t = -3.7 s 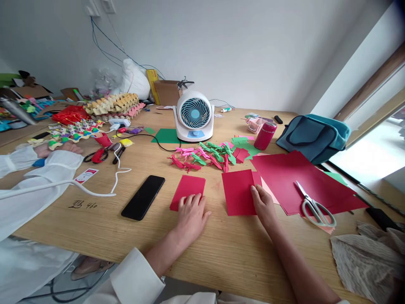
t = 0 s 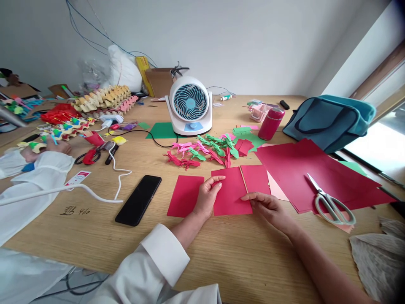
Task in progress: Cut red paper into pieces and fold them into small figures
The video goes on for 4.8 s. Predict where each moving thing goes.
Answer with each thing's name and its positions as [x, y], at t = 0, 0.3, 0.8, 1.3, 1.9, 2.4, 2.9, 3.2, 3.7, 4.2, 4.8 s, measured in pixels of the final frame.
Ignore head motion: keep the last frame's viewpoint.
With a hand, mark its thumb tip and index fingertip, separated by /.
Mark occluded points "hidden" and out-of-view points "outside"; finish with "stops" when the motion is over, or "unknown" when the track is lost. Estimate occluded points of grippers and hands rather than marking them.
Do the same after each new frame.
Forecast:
small red paper sheet: [230, 192] [231, 191] [234, 190] [232, 184] [235, 179] [233, 189] [234, 214] [238, 202] [233, 190] stops
left hand: [222, 184]/[224, 178] [223, 184]/[225, 177] [225, 185]/[227, 177] [225, 184]/[227, 178] [225, 183]/[230, 181] [224, 187]/[225, 180] [234, 201]/[238, 195] [233, 192]/[236, 183] [219, 179]/[220, 171] [220, 177]/[214, 164] [223, 182]/[220, 162]
right hand: [251, 201]/[242, 202] [255, 208]/[240, 199] [249, 207]/[241, 197] [249, 200]/[246, 198] [253, 191]/[252, 195] [266, 186]/[252, 187] [256, 198]/[250, 187] [259, 192]/[258, 192] [260, 199]/[252, 197] [257, 200]/[247, 198] [252, 204]/[251, 199]

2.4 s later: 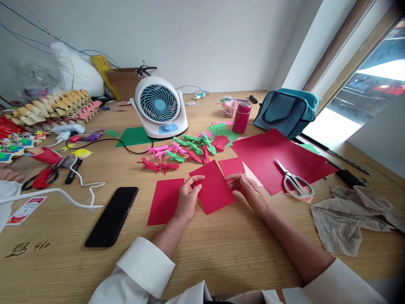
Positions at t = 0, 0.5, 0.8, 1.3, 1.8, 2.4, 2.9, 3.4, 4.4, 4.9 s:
small red paper sheet: [211, 186] [214, 210] [217, 198] [211, 187] [209, 189] [211, 188] [213, 189] [214, 194] [212, 201] [212, 199]
left hand: [203, 185]/[203, 179] [213, 198]/[217, 191] [211, 189]/[214, 180] [197, 178]/[198, 171] [198, 177]/[191, 164] [202, 181]/[196, 162] [204, 185]/[207, 175] [208, 188]/[211, 188] [215, 194]/[215, 194] [210, 190]/[209, 194]
right hand: [239, 178]/[228, 181] [231, 190]/[226, 182] [233, 185]/[233, 185] [236, 191]/[228, 190] [233, 192]/[223, 193] [229, 197]/[227, 192] [233, 194]/[233, 191] [228, 197]/[236, 196] [222, 204]/[232, 204] [228, 195]/[233, 196]

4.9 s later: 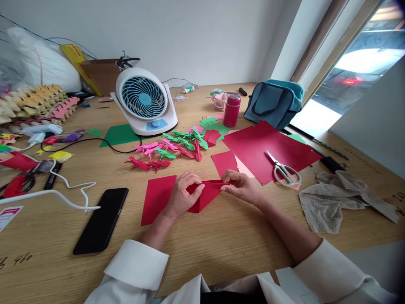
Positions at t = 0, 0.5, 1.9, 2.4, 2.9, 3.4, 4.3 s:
small red paper sheet: [205, 193] [205, 191] [213, 183] [214, 181] stops
left hand: [203, 185]/[202, 189] [201, 183]/[199, 187] [210, 185]/[211, 180] [216, 183]/[214, 180] [214, 178]/[214, 181] stops
right hand: [221, 189]/[225, 189] [222, 181]/[226, 183] [225, 177]/[221, 172] [229, 173]/[225, 169] [232, 170]/[227, 167] [233, 169]/[230, 169] [233, 169]/[231, 170]

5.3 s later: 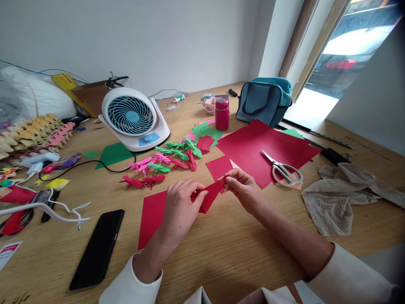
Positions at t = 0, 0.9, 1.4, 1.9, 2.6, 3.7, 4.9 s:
small red paper sheet: [209, 193] [207, 187] [206, 186] [208, 185] [208, 187] [207, 191] [203, 197]
left hand: [204, 191]/[204, 193] [200, 187]/[199, 186] [193, 185]/[198, 185] [192, 189]/[205, 189] [198, 187]/[199, 192] [196, 189]/[195, 194] [196, 188]/[199, 181]

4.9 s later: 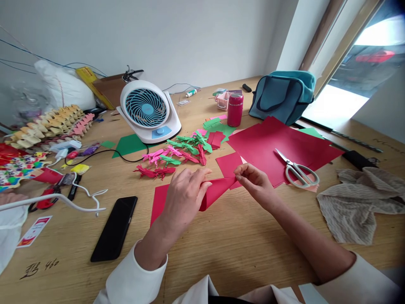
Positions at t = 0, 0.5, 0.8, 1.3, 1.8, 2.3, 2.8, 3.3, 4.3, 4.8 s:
small red paper sheet: [214, 190] [210, 196] [210, 200] [212, 203] [215, 202] [208, 198] [207, 197] [207, 197] [210, 199] [211, 199]
left hand: [207, 181]/[210, 174] [207, 185]/[209, 185] [209, 188]/[212, 190] [211, 191]/[215, 194] [216, 196]/[217, 197] [216, 214]/[222, 201] [212, 213]/[222, 199] [213, 212]/[221, 200] [220, 213]/[220, 201] [222, 217]/[222, 200]
right hand: [236, 175]/[237, 176] [236, 188]/[232, 190] [237, 192]/[228, 196] [238, 195]/[229, 199] [236, 196]/[228, 200] [237, 199]/[229, 202] [235, 203]/[230, 203] [235, 204]/[226, 201] [246, 189]/[237, 188] [236, 219]/[226, 200]

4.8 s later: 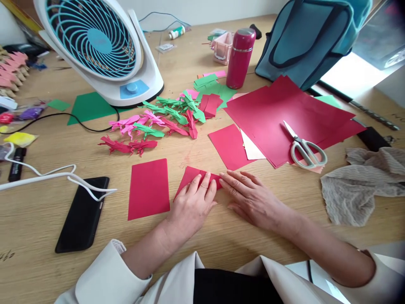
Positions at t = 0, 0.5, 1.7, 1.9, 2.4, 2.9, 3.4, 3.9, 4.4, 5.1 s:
small red paper sheet: [201, 181] [197, 182] [194, 183] [195, 185] stops
left hand: [213, 200]/[215, 181] [220, 209]/[220, 181] [230, 219]/[218, 184] [230, 222]/[217, 184] [232, 227]/[215, 187] [229, 225]/[216, 188] [231, 226]/[212, 187] [229, 228]/[214, 187] [234, 225]/[216, 188] [239, 216]/[219, 180]
right hand: [230, 204]/[219, 182] [233, 212]/[226, 182] [216, 189]/[202, 176] [220, 189]/[202, 178] [221, 190]/[201, 179] [229, 181]/[214, 165] [219, 222]/[211, 191] [216, 228]/[211, 193] [225, 216]/[225, 186] [226, 215]/[221, 190]

